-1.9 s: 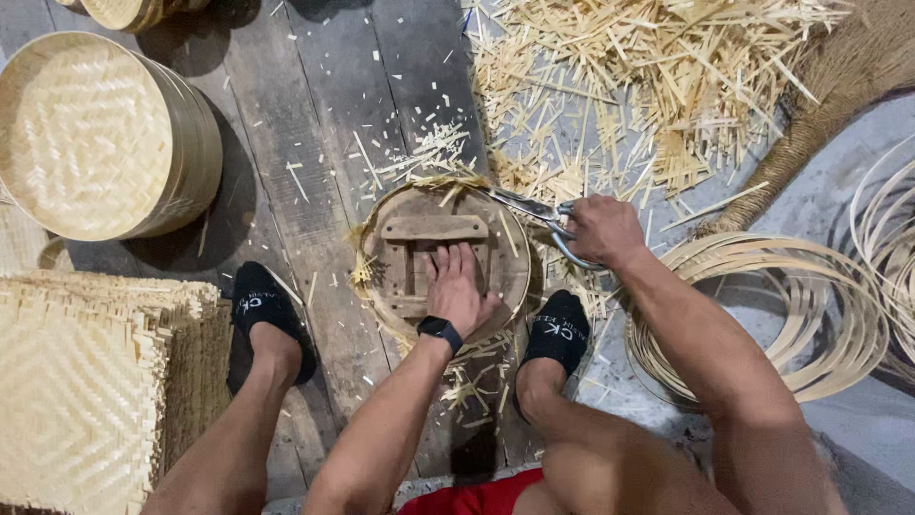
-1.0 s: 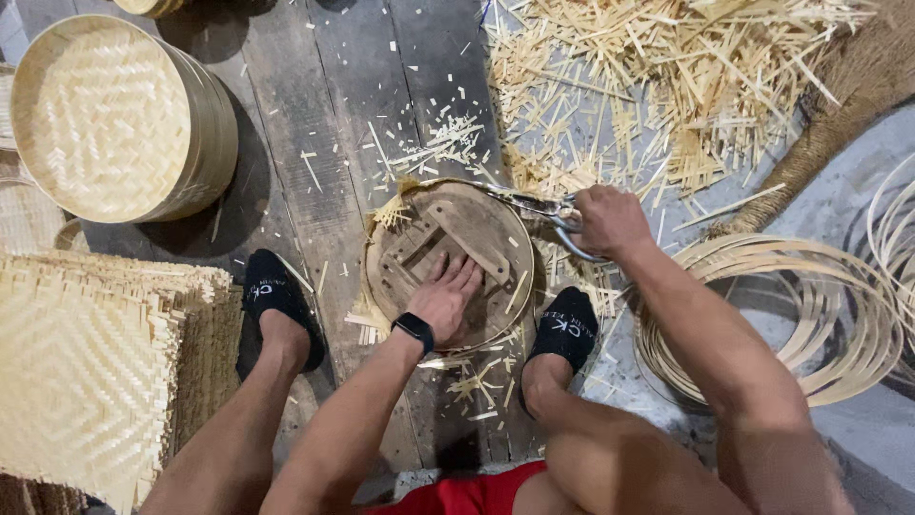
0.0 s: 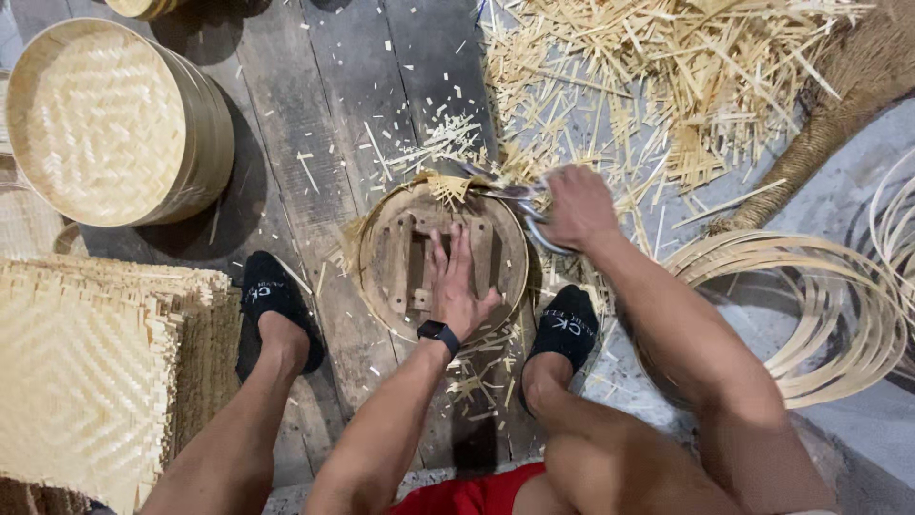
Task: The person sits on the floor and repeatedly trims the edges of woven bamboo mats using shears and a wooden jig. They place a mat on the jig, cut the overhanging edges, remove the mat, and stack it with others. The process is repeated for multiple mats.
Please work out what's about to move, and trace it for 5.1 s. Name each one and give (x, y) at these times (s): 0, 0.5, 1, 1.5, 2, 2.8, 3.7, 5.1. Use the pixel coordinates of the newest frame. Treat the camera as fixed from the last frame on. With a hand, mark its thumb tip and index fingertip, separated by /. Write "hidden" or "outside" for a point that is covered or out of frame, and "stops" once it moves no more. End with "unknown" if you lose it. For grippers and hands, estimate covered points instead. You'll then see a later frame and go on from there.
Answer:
metal shears: (526, 203) (513, 201) (522, 210) (536, 204) (550, 216) (530, 203) (640, 248) (616, 173)
round wooden jig: (443, 262) (441, 262) (442, 261) (442, 261) (445, 262) (443, 266) (436, 275) (437, 283)
round woven bamboo tray: (442, 262) (441, 262) (442, 261) (441, 261) (445, 262) (443, 266) (435, 275) (435, 281)
left hand: (494, 294)/(463, 228) (474, 314)/(474, 243) (508, 257)/(448, 233) (503, 297)/(462, 245) (472, 318)/(475, 261) (440, 323)/(467, 286) (431, 329)/(456, 299) (488, 214)/(478, 203)
right hand: (533, 218)/(554, 186) (542, 207)/(555, 185) (552, 221)/(563, 208) (560, 208)/(568, 202) (567, 219)/(581, 211) (545, 216)/(572, 222) (611, 256)/(625, 259) (517, 267)/(522, 269)

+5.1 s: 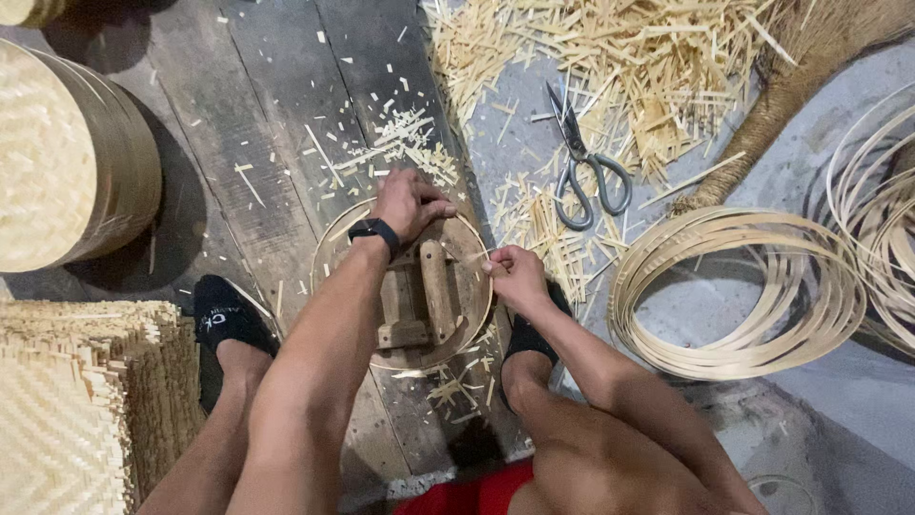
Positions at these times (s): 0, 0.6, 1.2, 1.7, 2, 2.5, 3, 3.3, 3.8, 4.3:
round wooden jig: (406, 286) (416, 269) (422, 238) (421, 237) (380, 234) (509, 263) (452, 251) stops
round woven bamboo tray: (403, 286) (407, 274) (412, 250) (412, 249) (350, 271) (334, 229) (348, 244) (374, 259) (325, 192) outside
left hand: (451, 212)/(439, 200) (334, 229)/(328, 226) (378, 311)/(377, 315) (401, 323)/(403, 326) (351, 316)/(330, 319) (285, 248)/(279, 228) (218, 208)/(228, 212) (344, 222)/(309, 196) (353, 294)/(367, 269) (108, 233)/(93, 200)
right hand: (486, 262)/(492, 264) (496, 265)/(501, 254) (506, 255)/(513, 257) (499, 272)/(505, 275) (437, 259)/(445, 219) (576, 231)/(525, 223) (519, 261)/(483, 260) (530, 298)/(520, 301) (522, 295)/(524, 299) (527, 292)/(537, 302)

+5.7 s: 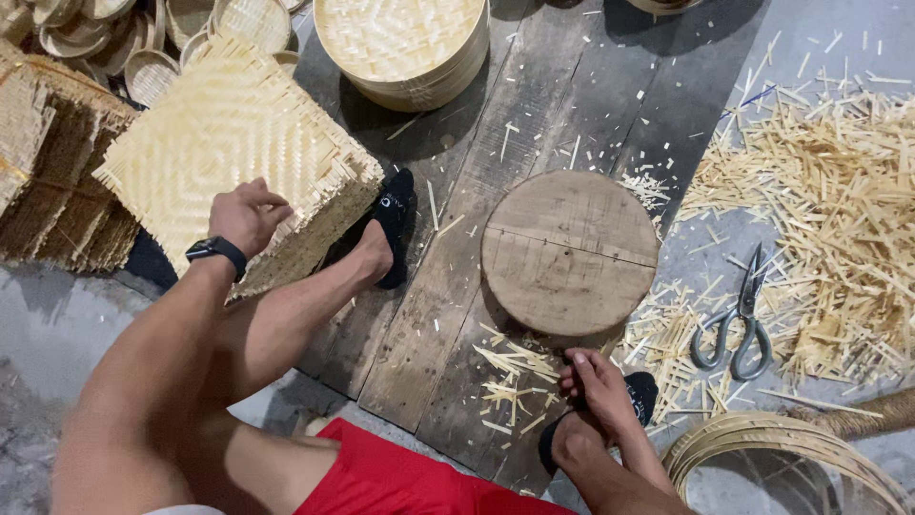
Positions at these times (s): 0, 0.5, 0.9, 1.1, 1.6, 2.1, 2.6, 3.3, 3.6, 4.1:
square woven bamboo mat: (222, 154) (354, 99) (572, 255) (572, 254) (627, 259) (575, 248) (556, 237) (575, 247) stops
left hand: (291, 217)/(280, 205) (409, 226)/(416, 194) (526, 277)/(533, 275) (494, 233)/(476, 217) (542, 298)/(544, 298) (494, 225)/(474, 214) (483, 216)/(453, 186) (464, 209)/(437, 171) (458, 206)/(435, 166) (522, 208)/(509, 176)
right hand: (580, 357)/(567, 355) (636, 336)/(608, 335) (632, 310)/(638, 309) (631, 308)/(661, 313) (552, 309)/(566, 268) (549, 298)/(572, 256) outside outside outside outside

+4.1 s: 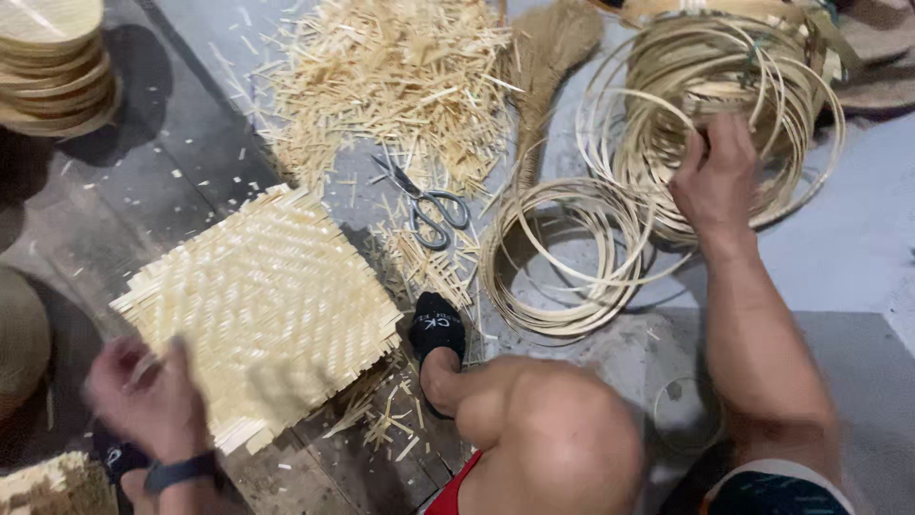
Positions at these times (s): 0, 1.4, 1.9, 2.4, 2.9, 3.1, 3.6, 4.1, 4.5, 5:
thin bamboo hoop: (612, 186) (400, 430) (228, 279) (238, 281) (295, 301) (292, 300) (296, 300) (298, 302) (294, 305) (294, 311)
thin bamboo hoop: (575, 240) (559, 223) stops
left hand: (183, 347)/(138, 346) (204, 332)/(273, 379) (77, 388)/(123, 370) (108, 389)/(132, 361) (209, 372)/(197, 371) (212, 371)/(195, 368) (218, 368)/(211, 365) (219, 368)/(212, 363) (213, 269)/(197, 253) (209, 242)/(221, 251)
right hand: (695, 136)/(697, 138) (263, 379)/(290, 340) (337, 191)/(315, 203) (331, 233)/(331, 222) (357, 260)/(357, 245) (354, 259)/(356, 246) (350, 258)/(354, 246) (350, 258)/(353, 248) (300, 406)/(268, 355) (245, 270)/(240, 253)

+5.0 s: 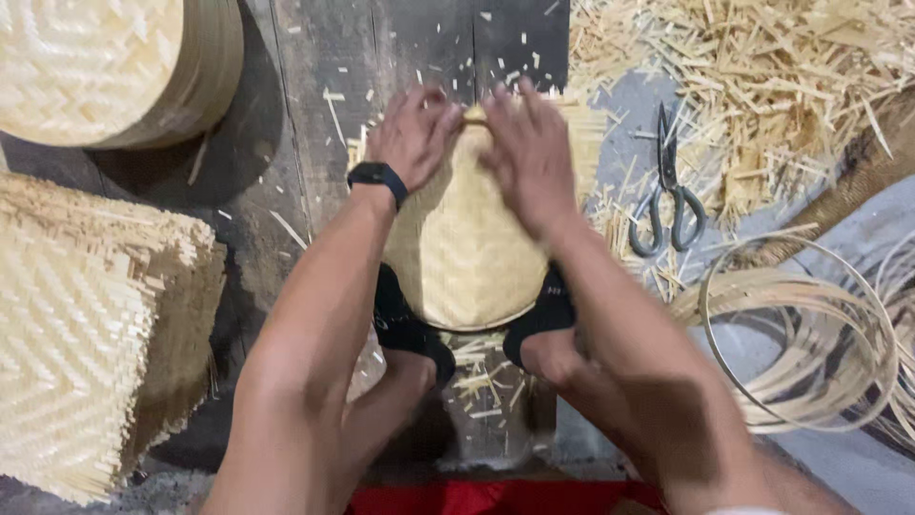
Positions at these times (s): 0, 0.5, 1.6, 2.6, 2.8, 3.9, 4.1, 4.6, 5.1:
metal shears: (666, 186) (666, 186) (666, 186) (666, 186) (666, 186) (666, 186) (666, 186) (660, 190) (602, 244)
square woven bamboo mat: (469, 215) (471, 225) (470, 231) (460, 214) (462, 218) (487, 248) (486, 255) (486, 252) (486, 231)
thin bamboo hoop: (469, 222) (469, 228) (469, 231) (460, 214) (462, 218) (487, 246) (486, 251) (486, 252) (486, 231)
left hand: (462, 104)/(454, 115) (463, 106)/(453, 124) (363, 137)/(358, 134) (324, 209)/(326, 216) (342, 190)/(366, 194) (469, 268)/(420, 228) (455, 268)/(431, 220) (553, 230)/(476, 197) (548, 252)/(518, 191)
right hand: (480, 166)/(486, 142) (534, 121)/(536, 127) (389, 128)/(422, 131) (625, 294)/(635, 262) (572, 218)/(576, 207) (503, 232)/(485, 186) (520, 254)/(507, 204) (646, 227)/(681, 204) (605, 267)/(632, 245)

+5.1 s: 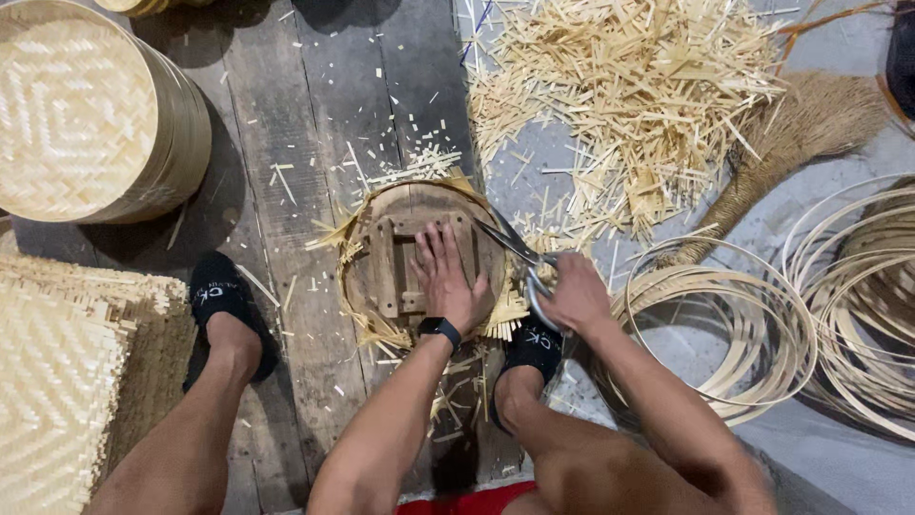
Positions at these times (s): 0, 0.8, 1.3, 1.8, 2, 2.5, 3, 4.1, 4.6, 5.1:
metal shears: (532, 263) (518, 231) (496, 222) (502, 228) (527, 255) (521, 244) (509, 237) (496, 237) (487, 234) (509, 241)
round wooden jig: (426, 262) (421, 266) (416, 269) (415, 273) (418, 280) (419, 279) (422, 281) (422, 286) (414, 288) (413, 291)
square woven bamboo mat: (426, 263) (420, 268) (414, 270) (412, 273) (416, 280) (418, 279) (420, 281) (420, 287) (413, 288) (412, 291)
thin bamboo hoop: (426, 263) (420, 268) (414, 270) (414, 273) (416, 280) (418, 279) (420, 281) (420, 287) (413, 288) (412, 291)
left hand: (483, 275)/(445, 224) (468, 301)/(452, 237) (443, 326)/(458, 260) (482, 280)/(429, 246) (481, 301)/(437, 256) (483, 305)/(439, 259) (472, 333)/(445, 273) (473, 281)/(406, 241) (463, 315)/(427, 249) (451, 334)/(439, 263)
right hand: (536, 283)/(558, 261) (519, 240)/(546, 228) (521, 238)/(537, 232) (528, 250)/(540, 235) (530, 266)/(551, 253) (526, 256)/(550, 253) (521, 248)/(543, 240) (516, 250)/(539, 233) (513, 239)/(524, 234) (517, 252)/(545, 252)

